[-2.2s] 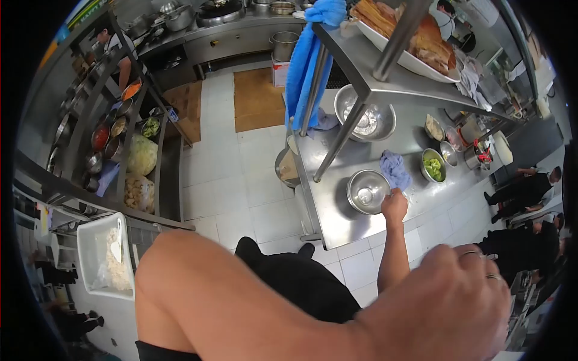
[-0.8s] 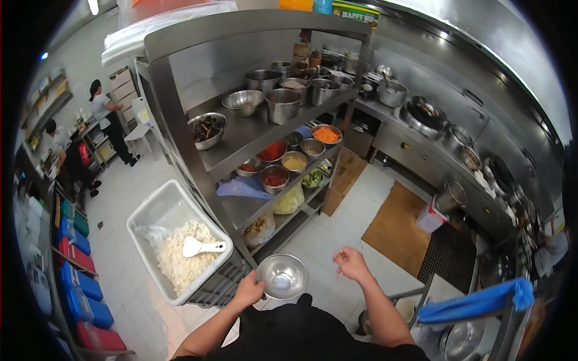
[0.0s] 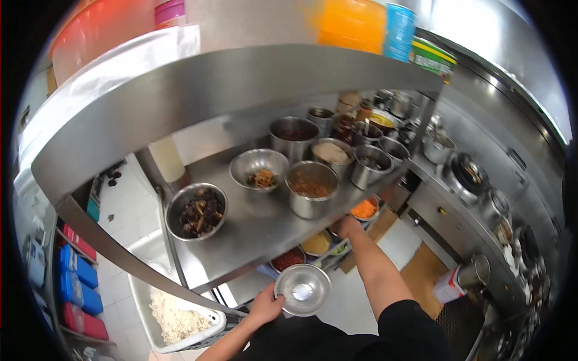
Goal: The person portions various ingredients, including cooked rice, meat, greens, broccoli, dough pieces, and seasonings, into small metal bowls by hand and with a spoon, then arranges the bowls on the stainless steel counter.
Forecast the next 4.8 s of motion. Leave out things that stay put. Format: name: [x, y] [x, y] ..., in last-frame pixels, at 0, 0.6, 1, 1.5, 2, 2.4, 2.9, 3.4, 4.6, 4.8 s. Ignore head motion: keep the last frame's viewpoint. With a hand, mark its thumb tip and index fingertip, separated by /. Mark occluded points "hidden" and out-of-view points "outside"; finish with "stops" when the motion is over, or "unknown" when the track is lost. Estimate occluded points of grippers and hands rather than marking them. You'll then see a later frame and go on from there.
small steel bowl: [303, 290] [322, 256] [335, 250] [363, 245] [400, 214] [399, 196] [397, 196] stops
metal spoon: hidden hidden hidden hidden [381, 162] [380, 160] [382, 159] [399, 176] [383, 160] [388, 153]
left hand: [282, 294]/[281, 287] [307, 260]/[300, 253] [321, 254]/[313, 252] [347, 245]/[341, 242] [382, 208]/[370, 180] [380, 193]/[366, 170] [379, 192]/[365, 169] [380, 188]/[374, 171] [378, 188]/[369, 175] [379, 188]/[373, 175]
right hand: [336, 226]/[338, 218] [342, 219]/[343, 216] [347, 214]/[347, 210] [388, 189]/[388, 180] [394, 149]/[392, 149] [389, 151]/[386, 151] [394, 147]/[391, 150] [418, 165]/[416, 162] [393, 147]/[391, 151] [402, 142]/[399, 146]

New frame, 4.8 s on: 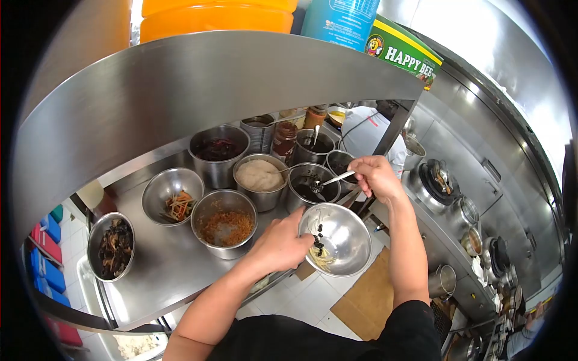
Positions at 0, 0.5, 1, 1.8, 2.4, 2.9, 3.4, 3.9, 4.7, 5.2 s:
small steel bowl: [335, 239] [335, 236] [335, 237] [335, 237] [335, 237] [335, 237] [336, 237] [337, 243] [338, 242] [257, 334]
metal spoon: [332, 180] [346, 189] [324, 181] [324, 181] [324, 181] [324, 181] [324, 181] [324, 181] [324, 181] hidden
metal spoon: hidden hidden [346, 180] [354, 176] [357, 174] [346, 234] [353, 236] [358, 237] [379, 188] hidden
left hand: [309, 235]/[307, 212] [306, 234]/[310, 209] [308, 233]/[309, 210] [307, 234]/[306, 208] [308, 234]/[306, 209] [304, 236]/[308, 210] [306, 236]/[313, 212] [310, 236]/[315, 218] [311, 238]/[316, 209] [225, 350]/[216, 313]
right hand: [354, 166]/[350, 170] [377, 191]/[375, 188] [356, 176]/[361, 178] [363, 170]/[361, 173] [375, 170]/[369, 176] [368, 236]/[369, 231] [374, 238]/[376, 234] [385, 239]/[387, 234] [402, 193]/[402, 193] [308, 188]/[307, 169]

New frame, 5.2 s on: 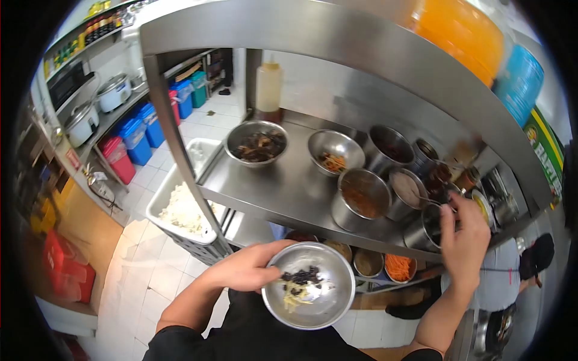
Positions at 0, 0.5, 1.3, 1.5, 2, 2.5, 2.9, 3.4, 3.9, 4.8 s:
small steel bowl: [309, 285] [218, 253] [190, 128] [191, 129] [193, 129] [195, 138] [190, 164] [189, 247] [162, 320] [110, 271]
handful of dark mushroom pieces: hidden hidden hidden [273, 143] [235, 142] [198, 143] [193, 167] [190, 250] [168, 321] [115, 272]
left hand: [274, 272]/[298, 246] [151, 238]/[169, 212] [159, 126]/[171, 119] [164, 126]/[177, 119] [172, 128]/[184, 119] [162, 132]/[174, 117] [161, 144]/[174, 132] [170, 225]/[183, 232] [137, 312]/[148, 325] [123, 260]/[134, 273]
right hand: [445, 207]/[452, 195] [239, 151]/[243, 132] [241, 134]/[249, 127] [244, 142]/[251, 132] [207, 99]/[211, 96] [241, 153]/[254, 146] [263, 136]/[271, 130] [195, 304]/[200, 305] [129, 329]/[132, 327] [90, 264]/[92, 262]

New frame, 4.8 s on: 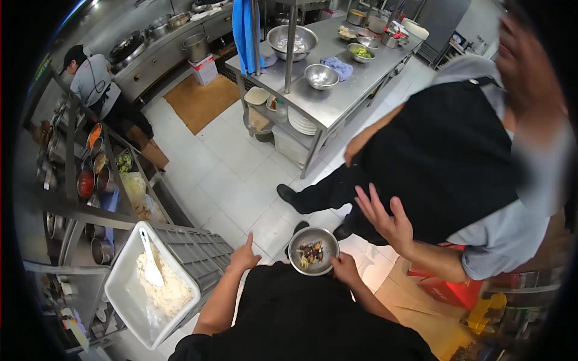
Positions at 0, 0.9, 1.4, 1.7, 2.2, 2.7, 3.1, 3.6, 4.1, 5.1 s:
small steel bowl: [313, 251] [405, 255] [397, 180] [401, 145] [398, 86] [381, 47] stops
blue-purple wiping cloth: [338, 67] [338, 67] [338, 67] [338, 67] [360, 76] [346, 80] [335, 81] [332, 83] [329, 87] [325, 90]
handful of dark mushroom pieces: [312, 252] [401, 257] [393, 184] [397, 150] [395, 91] [380, 51] [380, 51] [380, 51] [380, 51] [384, 48]
left hand: [261, 254]/[249, 233] [318, 260]/[306, 262] [362, 182]/[355, 176] [371, 83]/[363, 71] [374, 76]/[369, 68] [367, 76]/[359, 70] [356, 71]/[344, 69] [355, 73]/[343, 70] [354, 74]/[342, 69] [385, 46]/[384, 50]
right hand: [332, 255]/[330, 260] [417, 262]/[413, 264] [414, 180]/[411, 183] [416, 142]/[415, 145] [413, 81]/[412, 83] [396, 65]/[396, 68] [384, 83]/[384, 88] [372, 78]/[371, 81] [373, 74]/[373, 77] [418, 74]/[418, 76]

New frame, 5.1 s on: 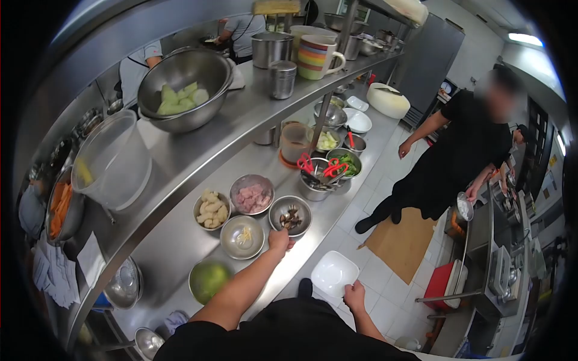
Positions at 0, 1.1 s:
small steel bowl: [290, 217] [285, 227]
handful of dark mushroom pieces: [291, 219] [286, 232]
left hand: [288, 226]/[287, 230] [223, 298]/[210, 302]
right hand: [349, 283]/[348, 285] [300, 278]/[295, 277]

